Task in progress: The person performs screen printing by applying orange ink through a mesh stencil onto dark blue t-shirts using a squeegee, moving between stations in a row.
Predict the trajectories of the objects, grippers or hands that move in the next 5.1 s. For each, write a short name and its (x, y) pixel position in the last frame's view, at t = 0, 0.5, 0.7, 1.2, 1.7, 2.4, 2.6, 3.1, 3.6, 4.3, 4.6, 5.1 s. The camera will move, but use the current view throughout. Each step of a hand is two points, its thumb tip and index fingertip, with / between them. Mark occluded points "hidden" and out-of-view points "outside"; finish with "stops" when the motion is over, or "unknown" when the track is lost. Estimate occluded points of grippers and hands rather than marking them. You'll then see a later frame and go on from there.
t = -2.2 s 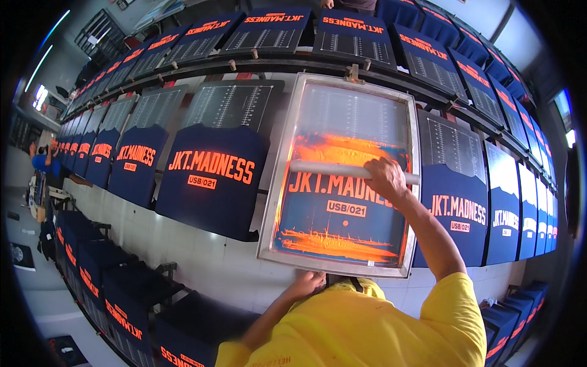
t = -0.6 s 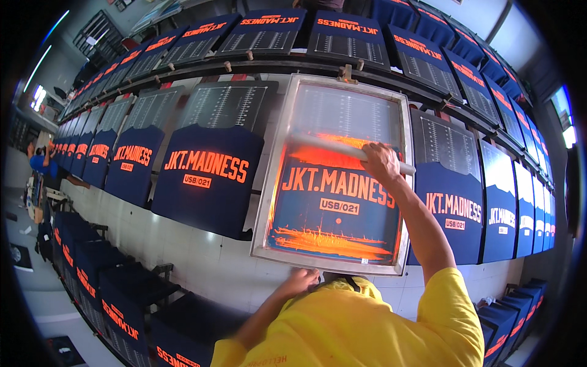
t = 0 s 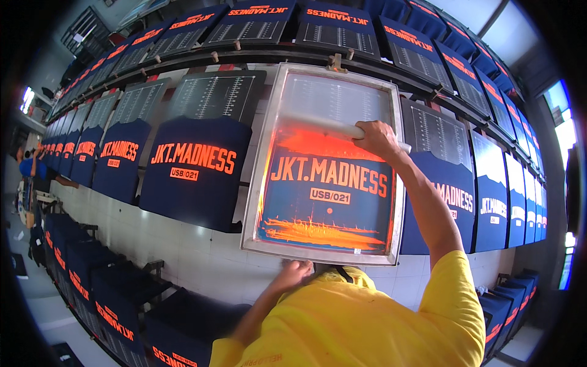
long metal squeegee: (343, 131) (342, 149) (345, 154) (347, 146) (345, 152) (349, 139) (346, 142) (338, 221) (344, 154) (330, 209) (334, 231) (329, 242)
right hand: (357, 140)/(356, 132) (356, 157)/(358, 150) (359, 160)/(358, 151) (361, 155)/(360, 148) (359, 156)/(360, 151) (364, 147)/(364, 141) (362, 149)/(362, 145) (353, 228)/(356, 221) (354, 165)/(357, 158) (346, 219)/(346, 211) (348, 241)/(349, 234) (333, 263)/(341, 244)

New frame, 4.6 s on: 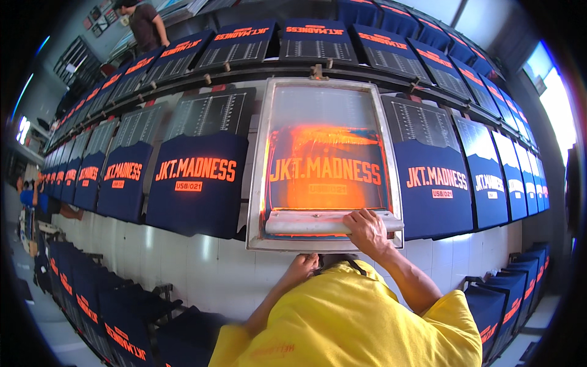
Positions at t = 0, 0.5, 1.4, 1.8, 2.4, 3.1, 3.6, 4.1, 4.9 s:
long metal squeegee: (334, 222) (331, 235) (329, 239) (327, 242) (331, 238) (332, 228) (337, 236) (336, 172) (326, 205)
left hand: (316, 253)/(313, 267) (316, 258)/(315, 264) (245, 228)/(243, 225) (242, 230)/(239, 226) (277, 254)/(281, 234) (278, 232)/(285, 222) (275, 237)/(283, 227) (280, 176)/(287, 169) (263, 208)/(271, 199)
right hand: (349, 230)/(348, 222) (339, 256)/(343, 234) (397, 216)/(396, 211) (395, 219)/(394, 213) (381, 254)/(376, 231) (385, 238)/(386, 231) (386, 243)/(387, 233) (384, 176)/(384, 171) (381, 212)/(380, 203)

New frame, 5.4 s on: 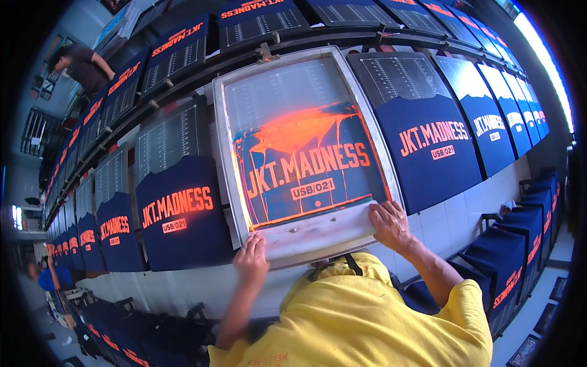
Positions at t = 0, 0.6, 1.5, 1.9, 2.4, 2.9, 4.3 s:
long metal squeegee: (319, 234) (295, 150) (317, 208) (327, 237) (326, 236) (319, 233) (319, 241)
left hand: (256, 250)/(261, 240) (236, 168)/(241, 159) (248, 227)/(253, 216) (273, 261)/(274, 245) (275, 253)/(255, 239) (243, 240)/(242, 238) (236, 232)/(238, 239)
right hand: (376, 220)/(374, 214) (352, 137)/(350, 133) (383, 193)/(382, 186) (377, 237)/(378, 221) (397, 208)/(399, 196) (398, 191)/(396, 184) (392, 188)/(390, 186)

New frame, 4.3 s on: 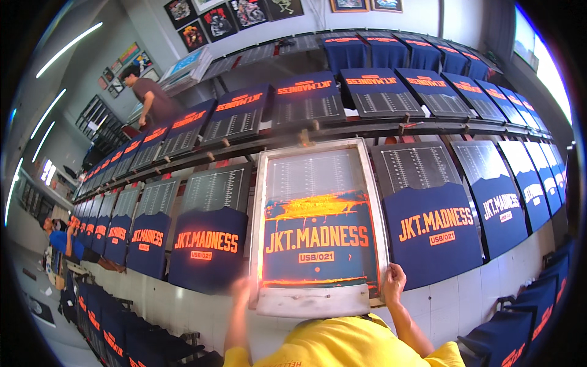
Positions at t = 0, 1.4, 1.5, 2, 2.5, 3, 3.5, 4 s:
long metal squeegee: (314, 301) (348, 305) (371, 302) (432, 288) (432, 280) stops
metal-framed mesh printing screen: (316, 223) (349, 217) (369, 215) (435, 213) stops
left hand: (249, 277)/(249, 283) (263, 281)/(269, 284) (287, 284)/(292, 286) (366, 277)/(365, 281) (369, 270)/(367, 277) (367, 269)/(366, 278) (372, 266)/(366, 275) (372, 265)/(365, 276)
right hand: (389, 267)/(388, 266) (420, 258)/(419, 253) (436, 253)/(434, 249) (482, 244)/(480, 240) (479, 239)/(477, 235) stops

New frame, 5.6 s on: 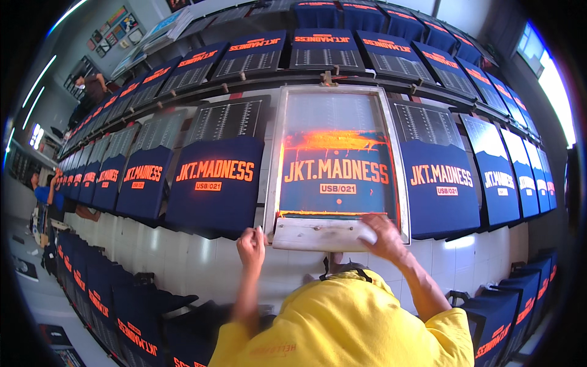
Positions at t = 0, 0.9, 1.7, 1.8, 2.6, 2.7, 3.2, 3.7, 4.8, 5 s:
long metal squeegee: (330, 235) (339, 182) (336, 150) (333, 162) (343, 149) (342, 143) (346, 174) (343, 233) (341, 237) (341, 238)
left hand: (263, 229)/(265, 239) (331, 254)/(327, 255) (326, 251)/(326, 263) (326, 251)/(326, 263) (323, 248)/(323, 263) (323, 249)/(323, 264) (322, 250)/(323, 264) (324, 250)/(323, 260) (262, 223)/(261, 219) (262, 222)/(261, 219)
right hand: (362, 240)/(364, 221) (354, 190)/(354, 179) (346, 161)/(347, 156) (347, 170)/(347, 165) (357, 155)/(358, 146) (354, 148)/(356, 140) (360, 174)/(361, 169) (358, 244)/(355, 233) (411, 213)/(410, 209) (409, 213)/(409, 210)

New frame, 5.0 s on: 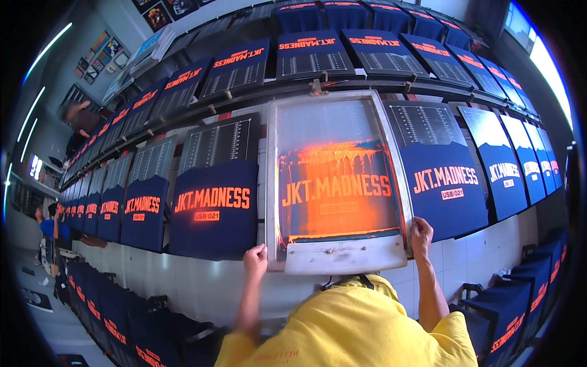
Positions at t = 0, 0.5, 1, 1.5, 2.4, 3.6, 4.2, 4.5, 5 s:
long metal squeegee: (346, 256) (346, 256) (345, 256) (345, 234) (349, 251) (336, 197) (338, 258) (334, 214) (329, 166)
left hand: (265, 246)/(264, 243) (264, 246)/(262, 244) (295, 274)/(296, 256) (287, 243)/(293, 231) (291, 260)/(300, 248) (274, 205)/(283, 195) (279, 266)/(287, 254) (277, 224)/(284, 213) (275, 174)/(282, 168)
right hand: (415, 222)/(414, 218) (415, 222)/(414, 219) (397, 267)/(390, 244) (399, 240)/(400, 232) (401, 253)/(401, 244) (390, 194)/(390, 189) (392, 258)/(391, 252) (387, 218)/(386, 210) (379, 164)/(377, 161)

